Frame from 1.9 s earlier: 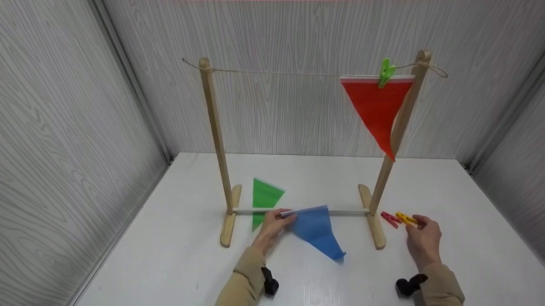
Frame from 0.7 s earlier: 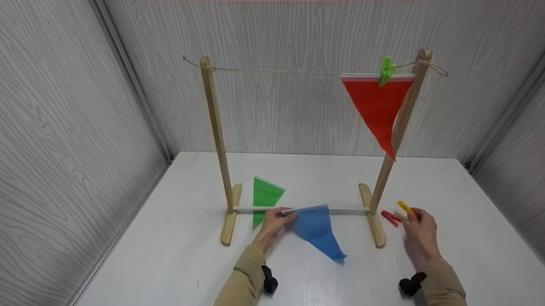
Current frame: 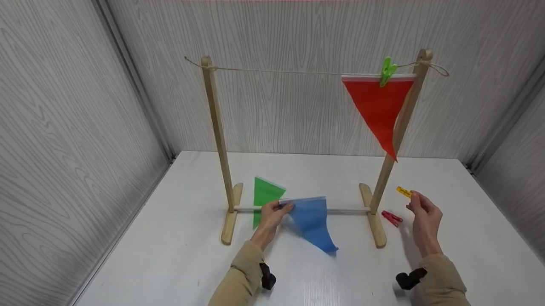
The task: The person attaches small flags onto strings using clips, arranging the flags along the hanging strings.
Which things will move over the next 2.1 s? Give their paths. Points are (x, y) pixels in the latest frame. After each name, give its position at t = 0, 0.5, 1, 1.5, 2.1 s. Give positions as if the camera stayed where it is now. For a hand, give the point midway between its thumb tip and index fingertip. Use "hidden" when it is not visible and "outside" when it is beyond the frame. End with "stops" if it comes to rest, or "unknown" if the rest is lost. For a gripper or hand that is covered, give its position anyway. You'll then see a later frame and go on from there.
blue triangular flag: (313, 218) (310, 206) (311, 195) (308, 183) (307, 169)
yellow clothespin: (405, 192) (405, 186) (409, 178) (420, 164) (415, 139)
left hand: (289, 199) (286, 189) (286, 178) (281, 162) (281, 145)
right hand: (408, 188) (413, 180) (418, 170) (430, 154) (426, 130)

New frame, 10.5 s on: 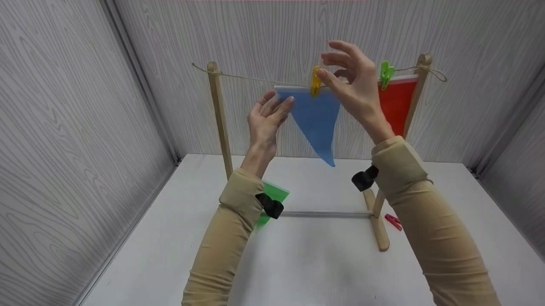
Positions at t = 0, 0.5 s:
left hand: (280, 94) (283, 115)
right hand: (319, 56) (329, 74)

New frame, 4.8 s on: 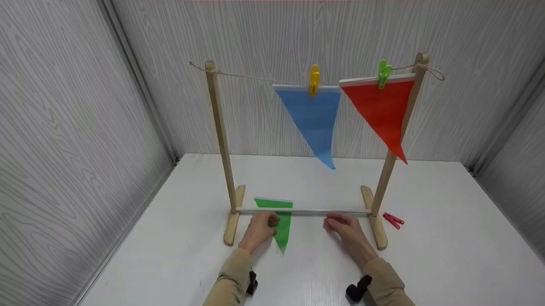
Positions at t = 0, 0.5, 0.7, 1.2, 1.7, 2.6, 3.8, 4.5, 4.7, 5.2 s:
green triangular flag: (279, 216) (284, 220) (286, 221) (292, 229) (290, 231) (298, 237) (312, 240) stops
left hand: (274, 221) (279, 223) (280, 223) (285, 224) (277, 220) (288, 220) stops
right hand: (323, 214) (323, 214) (322, 214) (322, 215) (322, 215) (316, 217) (323, 210) (385, 206) (393, 212) (394, 217)

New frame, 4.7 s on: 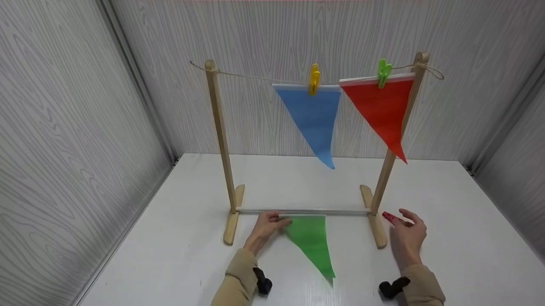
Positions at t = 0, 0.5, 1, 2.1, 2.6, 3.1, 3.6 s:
green triangular flag: (313, 239) (312, 240) (312, 240) (312, 240) (303, 224) (294, 198) (279, 182)
red clothespin: (391, 218) (392, 219) (392, 219) (388, 211) (400, 202) (394, 193) (362, 182)
left hand: (286, 215) (286, 215) (286, 215) (286, 216) (276, 204) (265, 184) (250, 168)
right hand: (392, 211) (394, 216) (392, 218) (388, 206) (401, 196) (399, 188) (368, 176)

